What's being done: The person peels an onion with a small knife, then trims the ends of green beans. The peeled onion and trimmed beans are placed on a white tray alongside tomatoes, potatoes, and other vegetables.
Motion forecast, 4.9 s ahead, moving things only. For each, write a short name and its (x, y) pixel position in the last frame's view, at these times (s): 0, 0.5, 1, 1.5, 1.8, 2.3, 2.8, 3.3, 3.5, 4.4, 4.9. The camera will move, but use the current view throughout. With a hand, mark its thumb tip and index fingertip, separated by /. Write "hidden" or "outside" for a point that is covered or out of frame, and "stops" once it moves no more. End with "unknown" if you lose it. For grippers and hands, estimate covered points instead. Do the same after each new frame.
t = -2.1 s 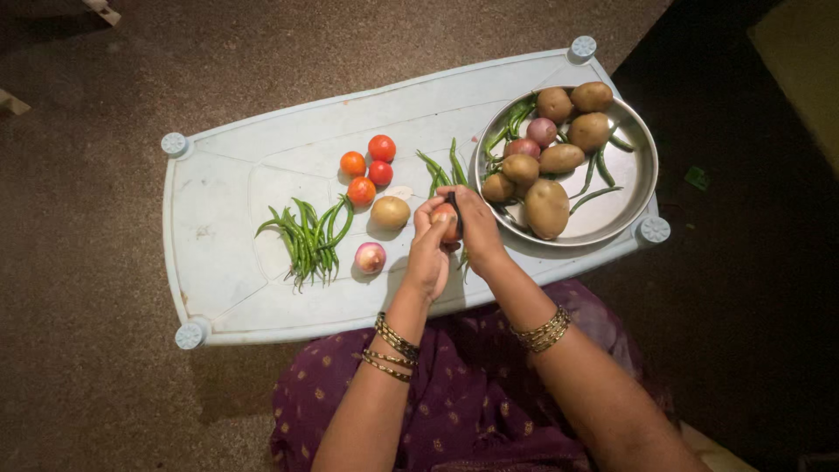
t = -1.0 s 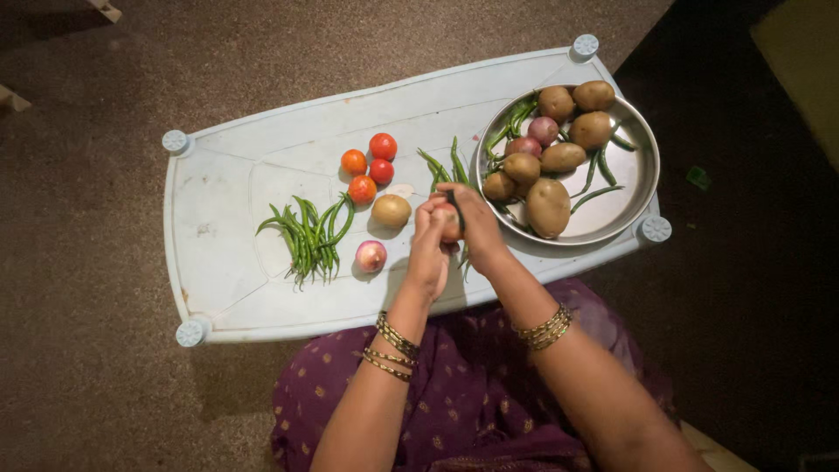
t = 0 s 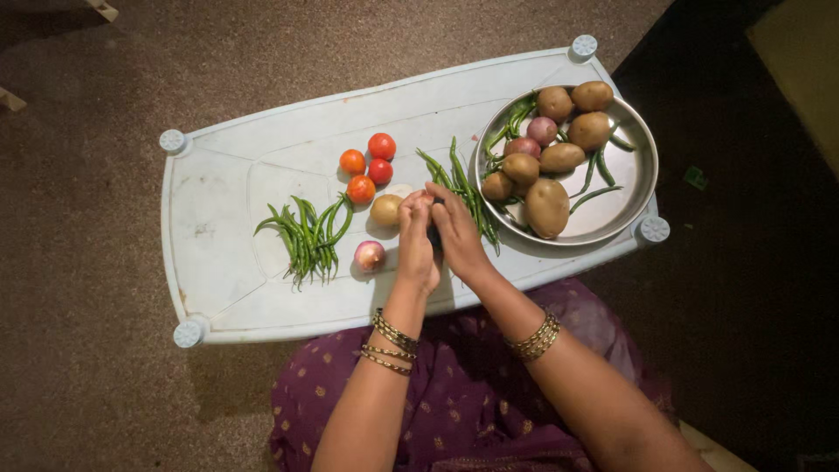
reddish onion: (448, 223) (450, 223) (435, 225) (437, 226) (456, 228) (453, 225) (450, 223) (441, 207) (440, 203) (445, 207) (429, 206)
small black peeling tool: (434, 218) (458, 207) (439, 221) (438, 221) (459, 207) (423, 210) (449, 197) (463, 204) (465, 202) (469, 189) (439, 203)
left hand: (416, 204)/(424, 194) (440, 209)/(447, 199) (419, 199)/(431, 191) (421, 206)/(431, 198) (449, 209)/(455, 199) (408, 201)/(416, 194) (453, 207)/(452, 198) (435, 194)/(431, 183) (434, 191)/(430, 180) (438, 201)/(436, 189) (414, 193)/(418, 184)
right hand: (436, 208)/(430, 187) (466, 187)/(444, 187) (446, 200)/(437, 189) (442, 204)/(434, 190) (465, 187)/(446, 187) (424, 223)/(423, 196) (459, 186)/(452, 182) (462, 191)/(454, 191) (469, 202)/(464, 189) (474, 194)/(467, 179) (440, 217)/(441, 207)

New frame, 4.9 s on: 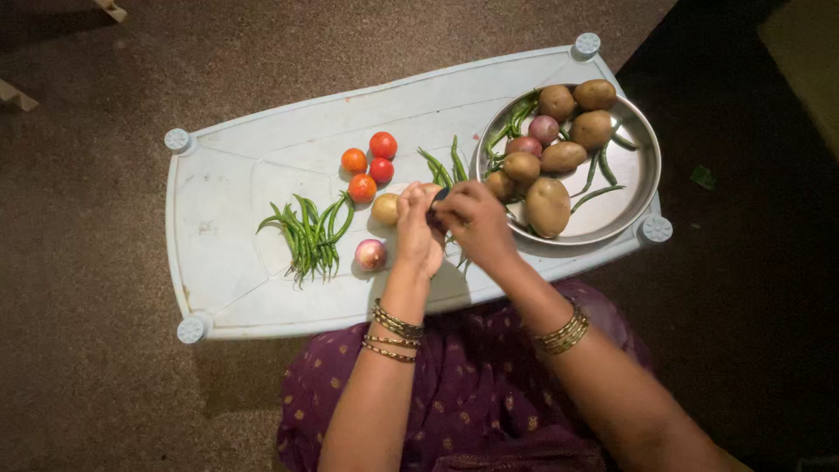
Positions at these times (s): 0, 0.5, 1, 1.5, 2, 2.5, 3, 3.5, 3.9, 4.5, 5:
reddish onion: (430, 203) (432, 204) (439, 211) (429, 206) (441, 213) (425, 209) (446, 217) (437, 214) (420, 208) (447, 213) (423, 211)
small black peeling tool: (439, 201) (447, 204) (450, 203) (442, 205) (451, 198) (430, 205) (453, 198) (443, 202) (425, 206) (458, 191) (427, 204)
left hand: (415, 190)/(419, 181) (422, 192)/(423, 181) (425, 193)/(428, 188) (410, 191)/(422, 188) (421, 195)/(437, 189) (391, 192)/(434, 187) (411, 192)/(451, 189) (412, 194)/(431, 192) (396, 192)/(414, 198) (430, 204)/(437, 196) (396, 193)/(434, 188)
right hand: (440, 214)/(441, 205) (446, 205)/(446, 196) (455, 198)/(452, 191) (447, 208)/(445, 200) (459, 196)/(454, 189) (430, 228)/(427, 221) (460, 194)/(451, 191) (450, 203)/(448, 195) (430, 226)/(430, 219) (465, 195)/(455, 187) (432, 233)/(421, 221)

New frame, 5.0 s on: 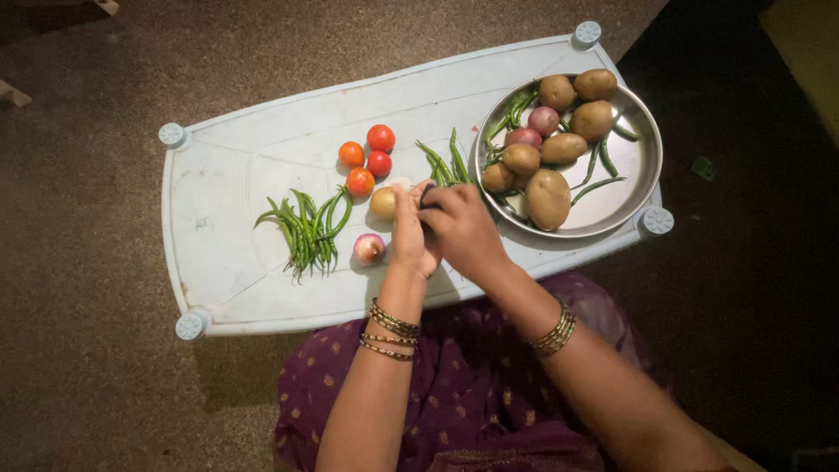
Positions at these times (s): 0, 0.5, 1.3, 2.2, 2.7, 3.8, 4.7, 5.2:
reddish onion: (422, 205) (433, 210) (420, 199) (444, 204) (424, 205) (440, 211) (436, 209) (437, 205)
small black peeling tool: (426, 198) (433, 210) (426, 203) (457, 187) (421, 204) (446, 204) (439, 205) (449, 198)
left hand: (395, 186)/(433, 181) (400, 192)/(436, 187) (400, 187)/(415, 187) (428, 191)/(436, 188) (397, 187)/(431, 182) (403, 189)/(441, 185) (394, 188)/(433, 183) (426, 191)/(423, 188)
right hand: (431, 227)/(420, 215) (441, 204)/(437, 200) (427, 220)/(428, 215) (464, 188)/(458, 177) (425, 229)/(418, 216) (451, 191)/(447, 188) (447, 190)/(442, 185) (454, 185)/(447, 180)

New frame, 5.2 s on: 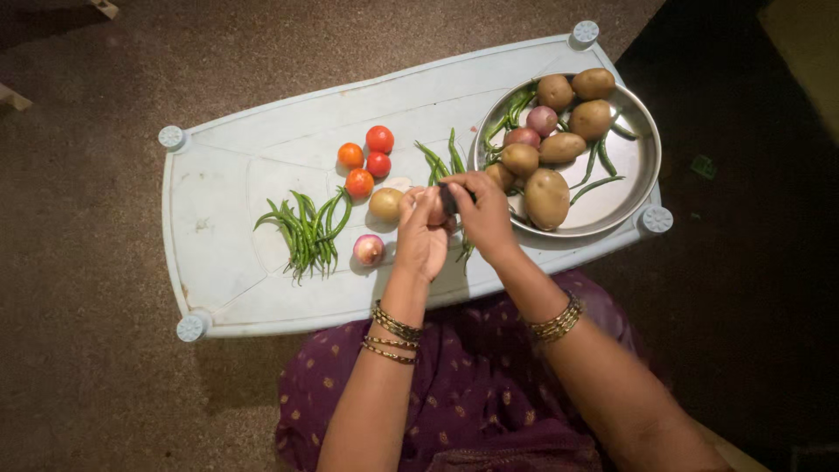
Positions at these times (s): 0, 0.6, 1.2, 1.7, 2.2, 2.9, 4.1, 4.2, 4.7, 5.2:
reddish onion: (437, 206) (431, 221) (436, 261) (447, 294) (446, 332) (441, 295) (423, 212) stops
small black peeling tool: (448, 199) (453, 217) (459, 267) (473, 301) (476, 343) (460, 297) (429, 206) (417, 220) (432, 201) (427, 200)
left hand: (425, 193)/(422, 189) (412, 209)/(417, 207) (403, 251)/(433, 235) (429, 296)/(434, 265) (428, 340)/(436, 298) (430, 301)/(417, 268) (406, 201)/(411, 185) (404, 199)/(408, 185) (417, 205)/(413, 187) (411, 197)/(415, 185)
right hand: (453, 186)/(446, 181) (453, 210)/(450, 200) (430, 286)/(442, 238) (443, 322)/(450, 272) (443, 362)/(448, 310) (467, 296)/(460, 283) (433, 216)/(433, 203) (426, 235)/(421, 222) (436, 205)/(434, 197) (431, 207)/(427, 195)

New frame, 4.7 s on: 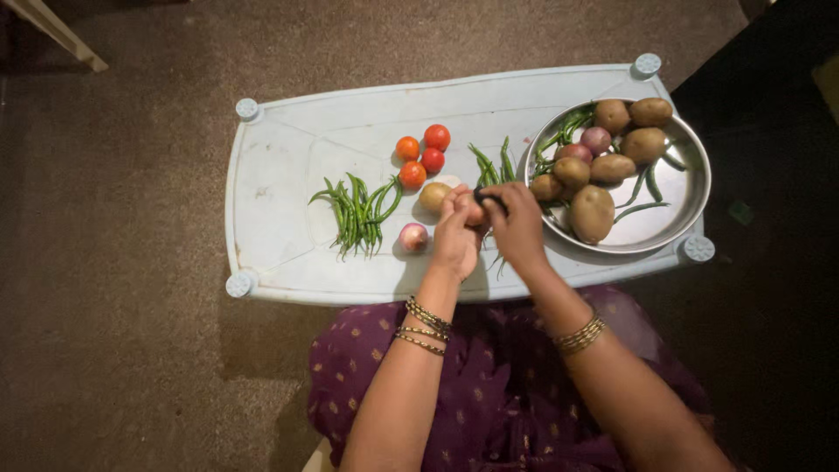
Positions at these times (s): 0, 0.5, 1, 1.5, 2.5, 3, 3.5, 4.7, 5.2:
reddish onion: (472, 208) (468, 206) (478, 212) (471, 213) (478, 213) (460, 206) (489, 214) (484, 219) (462, 207)
small black peeling tool: (485, 198) (480, 197) (487, 198) (482, 199) (492, 195) (467, 214) (500, 197) (492, 199) (467, 212)
left hand: (467, 202)/(463, 185) (460, 194)/(464, 184) (472, 201)/(478, 193) (464, 200)/(467, 192) (474, 204)/(466, 197) (445, 194)/(454, 198) (474, 203)/(484, 196) (481, 208)/(476, 206) (442, 194)/(458, 198)
right hand: (488, 203)/(487, 194) (482, 204)/(480, 191) (491, 199)/(488, 189) (484, 206)/(482, 196) (499, 196)/(492, 191) (472, 227)/(472, 218) (504, 194)/(499, 196) (502, 196)/(497, 195) (471, 226)/(472, 218)

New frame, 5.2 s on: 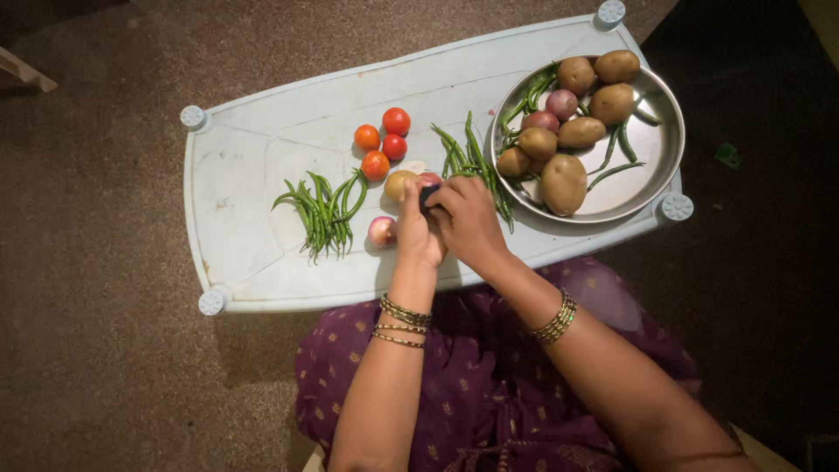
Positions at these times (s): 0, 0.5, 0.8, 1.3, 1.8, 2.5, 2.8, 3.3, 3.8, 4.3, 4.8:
reddish onion: (427, 190) (448, 191) (439, 195) (441, 198) (443, 198) (444, 199) (446, 197) (427, 189) (437, 192) (444, 202) (438, 198)
small black peeling tool: (429, 198) (463, 178) (440, 179) (443, 178) (447, 176) (447, 180) (450, 177) (427, 196) (456, 188) (447, 185) (438, 183)
left hand: (405, 180)/(422, 182) (426, 181)/(440, 176) (420, 177)/(437, 162) (411, 183)/(441, 174) (424, 185)/(435, 186) (416, 182)/(441, 183) (428, 181)/(433, 182) (404, 184)/(431, 179) (415, 182)/(431, 171) (424, 180)/(439, 162) (402, 185)/(441, 171)
right hand: (434, 212)/(434, 204) (467, 175)/(460, 171) (445, 192)/(443, 185) (449, 183)/(447, 179) (457, 177)/(452, 173) (456, 175)/(450, 174) (461, 173)/(454, 172) (428, 211)/(429, 206) (458, 180)/(455, 177) (450, 189)/(446, 184) (439, 194)/(439, 188)

